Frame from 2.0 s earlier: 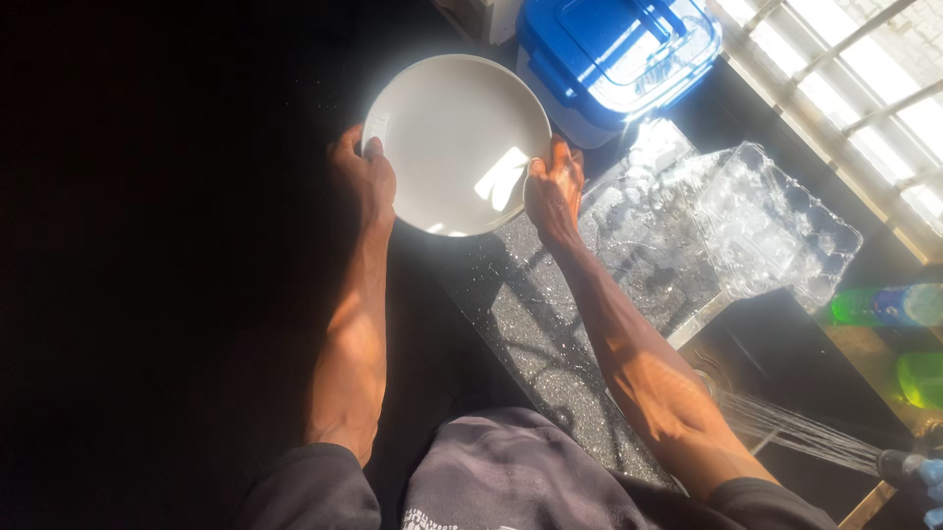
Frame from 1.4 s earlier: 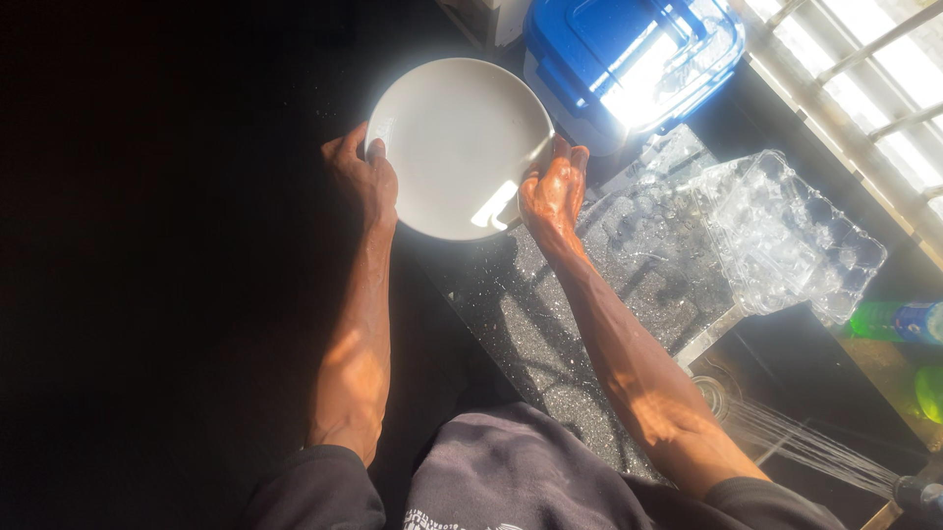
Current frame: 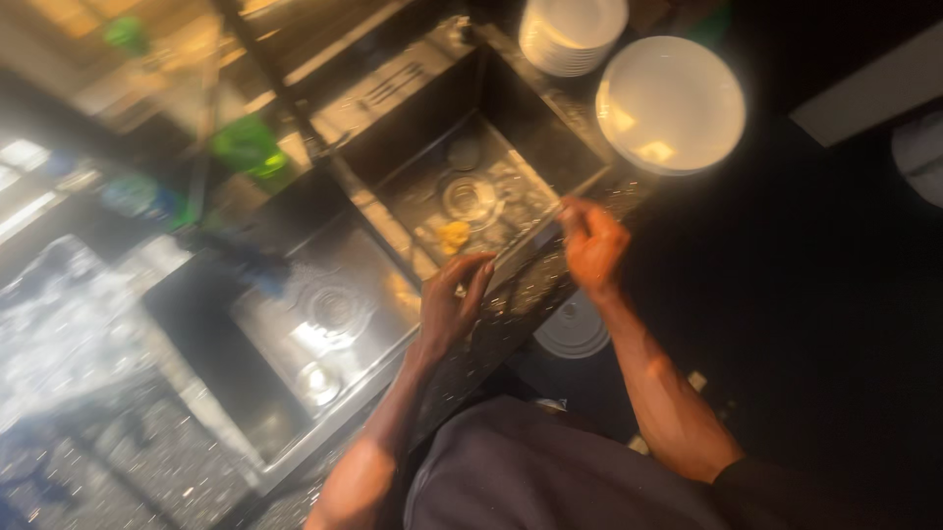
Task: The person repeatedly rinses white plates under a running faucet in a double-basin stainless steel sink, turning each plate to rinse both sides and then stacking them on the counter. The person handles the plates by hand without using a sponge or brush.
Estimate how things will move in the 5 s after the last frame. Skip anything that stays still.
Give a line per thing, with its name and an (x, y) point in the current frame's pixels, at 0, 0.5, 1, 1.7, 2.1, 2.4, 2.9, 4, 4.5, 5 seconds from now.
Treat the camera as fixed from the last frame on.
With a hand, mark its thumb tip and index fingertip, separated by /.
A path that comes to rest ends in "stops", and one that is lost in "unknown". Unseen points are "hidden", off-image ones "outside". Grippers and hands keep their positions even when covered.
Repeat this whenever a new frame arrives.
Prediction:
white dinner plate: (670, 103) (696, 153) (709, 136) (341, 211) (330, 223) (331, 224) (329, 208) (324, 205) (309, 209) (322, 236)
left hand: (488, 269)/(489, 256) (623, 153)/(612, 145) (611, 143)/(601, 139) (308, 253)/(300, 249) (287, 259)/(284, 257) (294, 257)/(295, 260) (298, 246)/(303, 240) (301, 250)/(301, 245) (278, 251)/(288, 246) (294, 271)/(298, 270)
right hand: (571, 209)/(569, 199) (749, 190)/(761, 185) (773, 183)/(791, 176) (406, 204)/(396, 175) (319, 244)/(299, 211) (353, 236)/(335, 195) (363, 236)/(346, 193) (371, 256)/(351, 235) (306, 281)/(278, 226) (357, 181)/(349, 168)

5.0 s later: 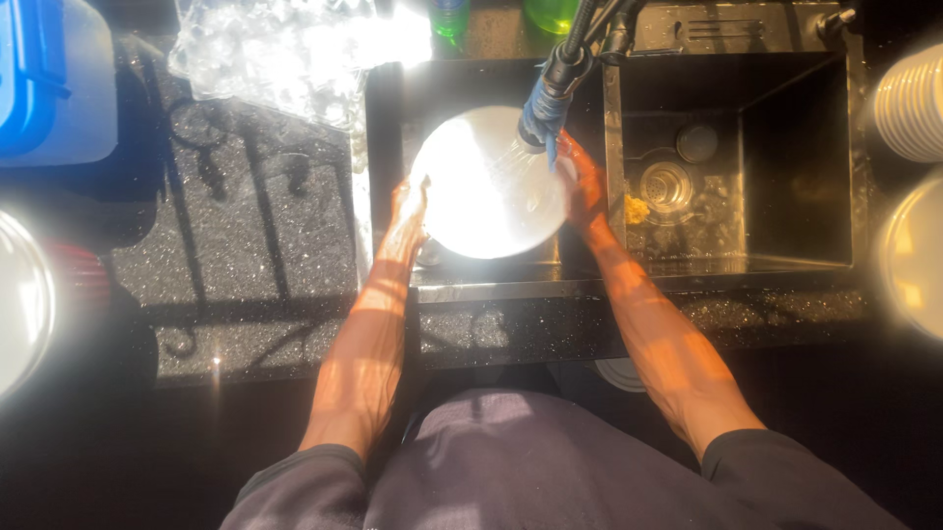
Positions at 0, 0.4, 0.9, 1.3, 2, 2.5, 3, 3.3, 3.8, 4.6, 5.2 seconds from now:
white dinner plate: (491, 183) (503, 201) (481, 185) (522, 198) (501, 198) (489, 187) (487, 185) (507, 191) (543, 187) (474, 191) (497, 219)
left hand: (429, 178)/(430, 177) (424, 188)/(434, 167) (399, 180)/(420, 185) (448, 171)/(465, 182) (418, 173)/(436, 182) (438, 175)/(434, 182) (427, 168)/(420, 172) (440, 169)/(445, 168) (478, 183)/(490, 196) (411, 195)/(408, 186) (415, 207)/(421, 196)
right hand: (559, 157)/(557, 135) (592, 147)/(582, 163) (568, 159)/(552, 179) (593, 212)/(578, 209) (581, 198)/(561, 198) (552, 171)/(532, 182) (555, 164)/(538, 170) (586, 165)/(574, 167) (572, 180)/(592, 180) (538, 191)/(515, 192) (567, 187)/(555, 189)

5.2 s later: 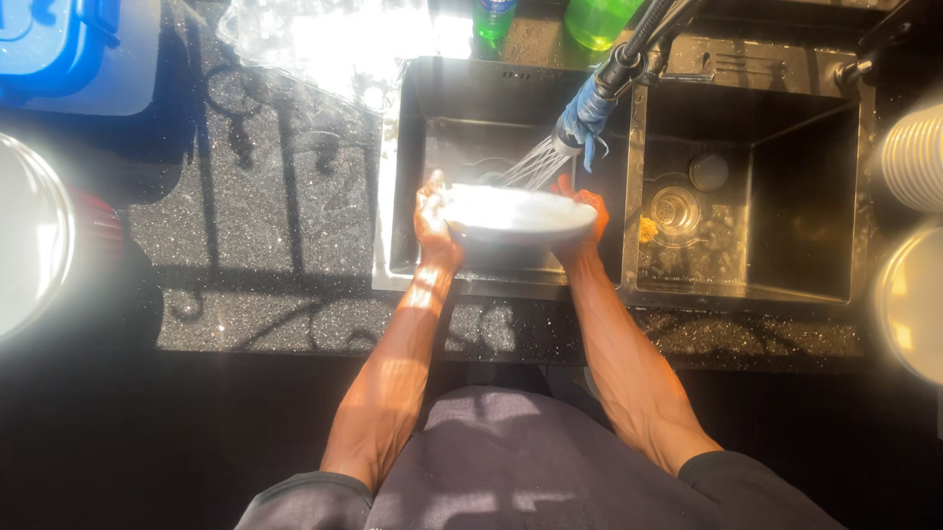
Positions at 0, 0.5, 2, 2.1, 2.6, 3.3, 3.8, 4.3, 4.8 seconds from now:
white dinner plate: (514, 212) (509, 218) (477, 262) (482, 279) (423, 265) outside outside outside (9, 287)
left hand: (436, 186)/(441, 176) (431, 202)/(428, 168) (398, 255)/(396, 239) (401, 266)/(392, 240) (300, 292)/(288, 259) outside outside outside (359, 321)/(360, 306)
right hand: (588, 191)/(575, 191) (580, 210)/(558, 191) (540, 274)/(532, 240) (539, 273)/(536, 233) (499, 234)/(488, 212) outside outside outside (512, 320)/(506, 297)

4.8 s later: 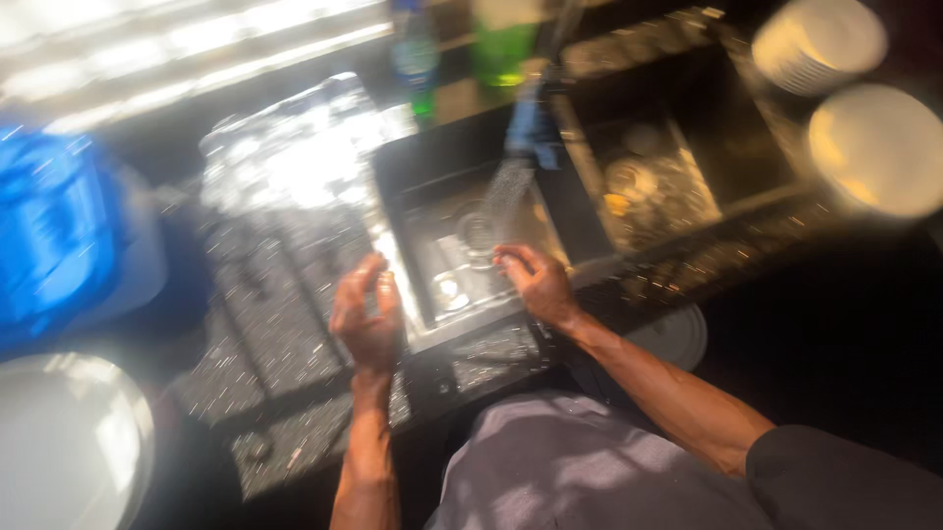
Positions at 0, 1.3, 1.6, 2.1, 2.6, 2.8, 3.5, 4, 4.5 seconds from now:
white dinner plate: (880, 150) outside outside (837, 197) (552, 173) (550, 172) (533, 156) (536, 163) (527, 162)
left hand: (383, 275)/(378, 260) (847, 255)/(845, 245) (847, 255)/(844, 246) (733, 190)/(720, 187) (493, 184)/(492, 183) (490, 173)/(501, 172) (463, 162)/(482, 173) (472, 179)/(482, 183) (460, 166)/(471, 171)
right hand: (506, 259)/(497, 247) outside outside (887, 247)/(911, 233) (584, 207)/(588, 169) (530, 181)/(544, 136) (513, 212)/(500, 171) (509, 212)/(495, 178) (511, 218)/(493, 185)

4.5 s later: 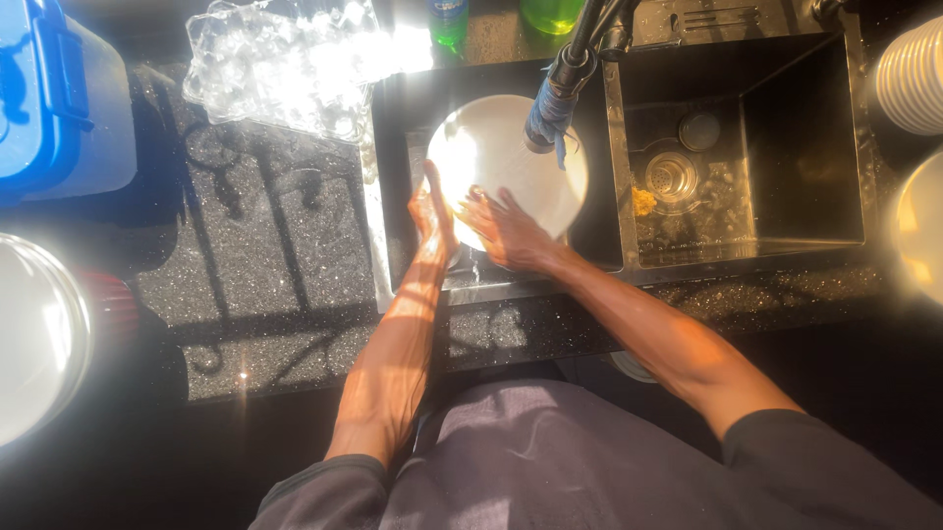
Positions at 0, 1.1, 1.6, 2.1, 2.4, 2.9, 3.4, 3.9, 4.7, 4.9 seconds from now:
white dinner plate: (507, 174) (496, 161) (490, 172) (528, 183) (517, 198) (488, 194) (535, 198) (511, 188) (490, 160) (524, 160)
left hand: (429, 163)/(445, 168) (429, 171)/(441, 176) (424, 172)/(433, 180) (513, 197)/(512, 201) (486, 214)/(486, 211) (417, 189)/(425, 192) (485, 180)/(486, 191) (452, 158)/(455, 152) (454, 194)/(452, 195) (500, 199)/(497, 198)
right hand: (480, 231)/(466, 190) (481, 221)/(475, 182) (565, 171)/(547, 162) (558, 174)/(580, 133) (566, 134)/(544, 124) (547, 178)/(528, 178) (570, 236)/(583, 221) (563, 188)/(556, 180) (551, 175)/(555, 165) (569, 191)/(582, 185)

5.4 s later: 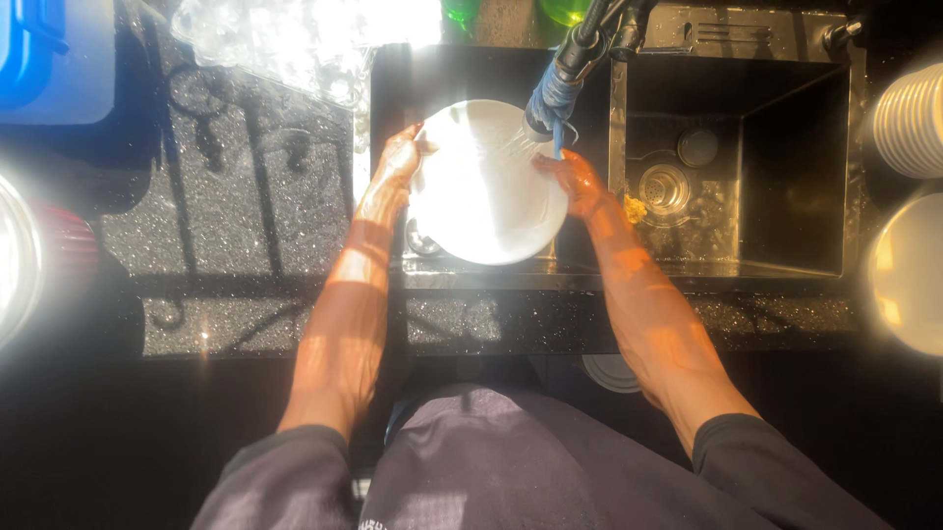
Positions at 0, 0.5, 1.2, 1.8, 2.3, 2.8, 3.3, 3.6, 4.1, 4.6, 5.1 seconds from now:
white dinner plate: (488, 181) (479, 132) (490, 164) (479, 157) (491, 198) (524, 197) (526, 170) (528, 177) (536, 224) (430, 223) (364, 220)
left hand: (423, 124)/(424, 121) (433, 156)/(423, 149) (478, 167)/(472, 164) (429, 165)/(429, 163) (431, 162)/(433, 164) (452, 140)/(456, 141) (459, 141)/(466, 142) (458, 150)/(468, 150) (473, 175)/(472, 177) (377, 203)/(355, 187) (279, 245)/(279, 229)
right hand: (534, 159)/(528, 155) (524, 161)/(531, 147) (531, 179)/(526, 170) (543, 148)/(537, 140) (548, 218)/(522, 210) (566, 248)/(543, 233) (580, 216)/(607, 171) (596, 219)/(609, 182) (612, 249)/(604, 232) (510, 246)/(497, 231) (458, 195)/(428, 200)

